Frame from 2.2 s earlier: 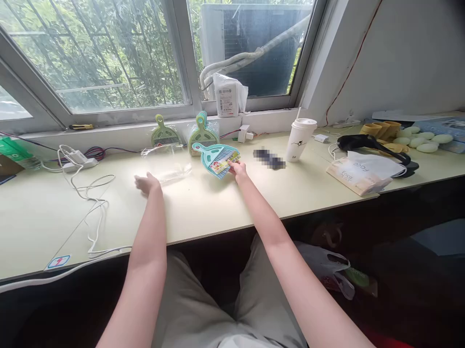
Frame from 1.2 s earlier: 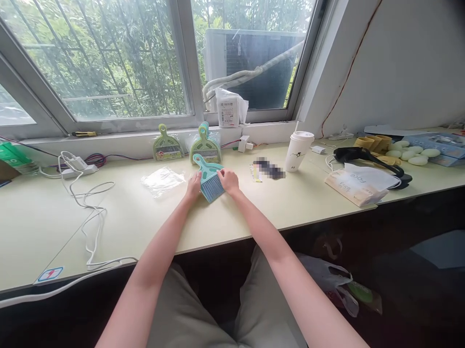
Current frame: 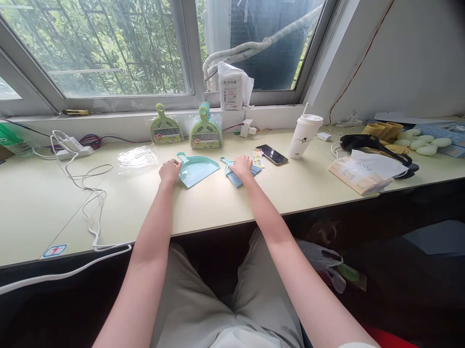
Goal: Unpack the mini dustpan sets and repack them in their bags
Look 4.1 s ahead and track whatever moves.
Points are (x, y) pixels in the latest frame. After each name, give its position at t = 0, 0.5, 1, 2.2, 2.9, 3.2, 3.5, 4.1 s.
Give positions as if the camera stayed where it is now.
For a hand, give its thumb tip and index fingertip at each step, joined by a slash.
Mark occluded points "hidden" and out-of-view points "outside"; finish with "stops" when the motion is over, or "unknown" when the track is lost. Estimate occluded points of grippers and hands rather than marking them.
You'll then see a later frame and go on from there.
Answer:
teal mini dustpan: (196, 170) (227, 173) (226, 174) (186, 153) (191, 157) (199, 158) (203, 154) (207, 153)
teal mini brush: (238, 173) (227, 170) (226, 170) (187, 153) (192, 157) (200, 158) (203, 153) (207, 152)
colorful label card: (257, 158) (257, 158) (257, 158) (219, 168) (216, 169) (222, 151) (211, 158) (217, 161)
left hand: (181, 163)/(180, 166) (211, 172)/(208, 173) (204, 171)/(210, 174) (176, 159)/(178, 159) (183, 158)/(183, 159) (194, 156)/(191, 157) (205, 160)/(199, 156) (210, 166)/(203, 154)
right hand: (230, 166)/(235, 164) (217, 169)/(219, 167) (216, 171)/(218, 169) (228, 167)/(217, 162) (216, 171)/(217, 167) (224, 150)/(227, 148) (205, 163)/(212, 155) unknown

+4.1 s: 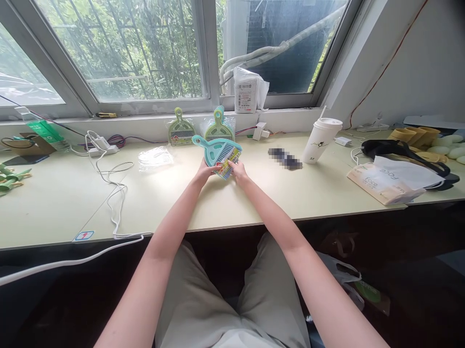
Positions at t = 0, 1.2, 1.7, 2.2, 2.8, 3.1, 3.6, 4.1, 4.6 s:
teal mini dustpan: (220, 154) (225, 156) (218, 161) (219, 162) (220, 164) (221, 162) (223, 152) (221, 150) (219, 152)
teal mini brush: (220, 153) (225, 155) (218, 159) (219, 161) (220, 163) (221, 161) (223, 151) (221, 149) (219, 151)
clear plastic bag: (155, 159) (155, 159) (162, 159) (174, 162) (181, 157) (191, 149) (193, 137) (203, 146) (212, 151)
left hand: (222, 167)/(216, 156) (188, 156)/(191, 156) (175, 160)/(171, 159) (190, 169)/(191, 161) (186, 167)/(192, 155) (198, 162)/(202, 155) (192, 155)/(193, 155) (212, 164)/(213, 157) (218, 166)/(221, 161)

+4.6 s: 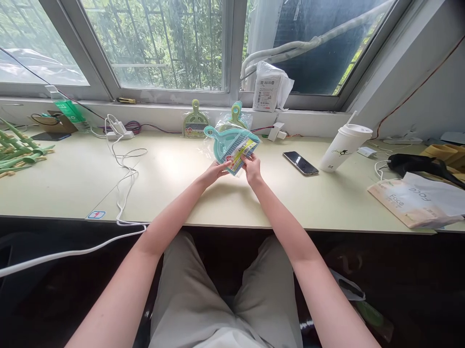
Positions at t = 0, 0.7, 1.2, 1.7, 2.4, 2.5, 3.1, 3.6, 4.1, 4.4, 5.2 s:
teal mini dustpan: (233, 148) (235, 147) (235, 146) (220, 149) (233, 155) (234, 156) (232, 149) (224, 149) (195, 142) (193, 133) (193, 125)
teal mini brush: (233, 147) (235, 146) (235, 145) (220, 148) (233, 155) (234, 156) (232, 149) (224, 149) (195, 142) (193, 133) (193, 125)
colorful label card: (240, 155) (240, 154) (240, 153) (224, 155) (234, 166) (235, 165) (231, 160) (223, 160) (195, 150) (195, 142) (192, 132)
clear plastic bag: (227, 146) (232, 147) (234, 146) (220, 151) (233, 157) (234, 158) (232, 149) (224, 149) (194, 142) (193, 133) (193, 125)
left hand: (231, 162)/(234, 157) (233, 159)/(234, 154) (232, 162)/(232, 158) (210, 159)/(214, 154) (224, 166)/(224, 160) (223, 160)/(226, 161) (219, 161)/(215, 158) (208, 160)/(208, 159) (183, 152)/(182, 151) (184, 147)/(184, 143) (183, 135)/(181, 128)
right hand: (240, 154)/(243, 152) (241, 153)/(243, 150) (240, 153)/(243, 153) (245, 160)/(240, 153) (243, 161)/(251, 150) (244, 161)/(248, 154) (243, 158)/(252, 156) (239, 162)/(241, 157) (211, 153)/(210, 147) (206, 142)/(207, 138) (202, 135)/(211, 123)

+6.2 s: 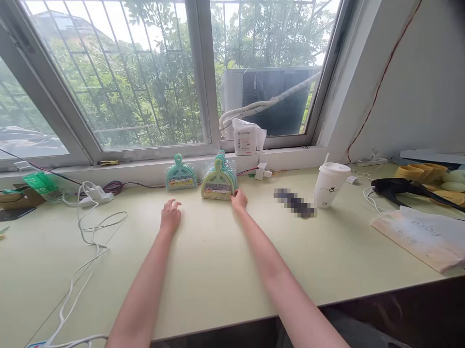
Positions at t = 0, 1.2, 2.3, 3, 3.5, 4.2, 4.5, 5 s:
green mini dustpan: (217, 184) (193, 204) (202, 202) (222, 206) (247, 197) (259, 198) (256, 200) (255, 198)
green mini brush: (217, 184) (193, 203) (202, 201) (222, 206) (247, 196) (258, 196) (255, 198) (255, 196)
colorful label card: (217, 193) (197, 216) (206, 211) (232, 214) (255, 204) (263, 204) (259, 204) (259, 202)
clear plastic bag: (217, 183) (195, 207) (203, 203) (219, 210) (198, 214) (167, 220) stops
bagged teal dustpan set: hidden (217, 178) (220, 192) (220, 192) (220, 192) (222, 189) (223, 187) (219, 182)
left hand: (180, 210)/(184, 205) (186, 206)/(186, 203) (188, 203)/(192, 201) (206, 209)/(212, 212) unknown
right hand: (231, 195)/(233, 194) (222, 193)/(222, 182) (209, 217)/(210, 223) (233, 212)/(238, 206) (256, 203)/(260, 197) (266, 204)/(271, 200) (263, 203)/(267, 199) (263, 203)/(267, 199)

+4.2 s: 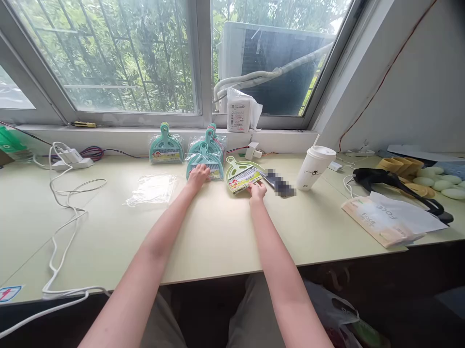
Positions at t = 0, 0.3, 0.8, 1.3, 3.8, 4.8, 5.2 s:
green mini dustpan: (243, 176) (240, 178) (239, 176) (241, 176) (246, 180) (197, 191) (207, 192)
green mini brush: (243, 174) (239, 176) (239, 174) (241, 174) (246, 181) (197, 191) (211, 189)
bagged teal dustpan set: (204, 162) (206, 161) (203, 155) (209, 147) (211, 154) stops
left hand: (209, 178)/(209, 176) (207, 177)/(201, 161) (200, 169)/(181, 150) (207, 162)/(191, 148) (164, 205)/(171, 185) (183, 184)/(186, 188) (205, 195)/(204, 186)
right hand: (249, 182)/(255, 179) (247, 181)/(251, 178) (246, 181)/(251, 178) (247, 179)/(253, 178) (253, 193)/(260, 189) (230, 184)/(227, 180) (211, 186)/(214, 181)

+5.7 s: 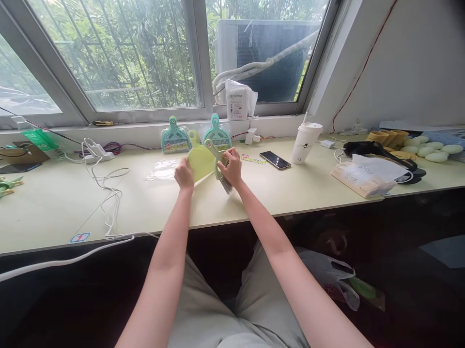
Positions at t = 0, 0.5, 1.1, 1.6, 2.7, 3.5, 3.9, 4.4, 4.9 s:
green mini dustpan: (200, 161) (211, 178) (219, 178) (229, 177) (220, 174) (198, 169) (208, 167) stops
green mini brush: (222, 166) (250, 176) (234, 169) (229, 174) (216, 173) (199, 169) (207, 169) (206, 168) (209, 165)
colorful label card: (253, 159) (253, 159) (253, 159) (253, 159) (253, 159) (225, 174) (213, 168) stops
left hand: (188, 162)/(187, 159) (189, 166)/(189, 171) (210, 176)/(208, 182) (210, 178)/(210, 164) (205, 167)/(201, 165) (190, 168)/(185, 169) (201, 165)/(201, 166) (204, 169)/(200, 166) (206, 175)/(203, 163)
right hand: (220, 160)/(220, 159) (241, 166)/(245, 166) (235, 164)/(236, 164) (226, 174)/(226, 172) (211, 165)/(211, 161) (225, 174)/(224, 172) (210, 168)/(210, 160) (206, 175)/(204, 166) (217, 165)/(218, 163)

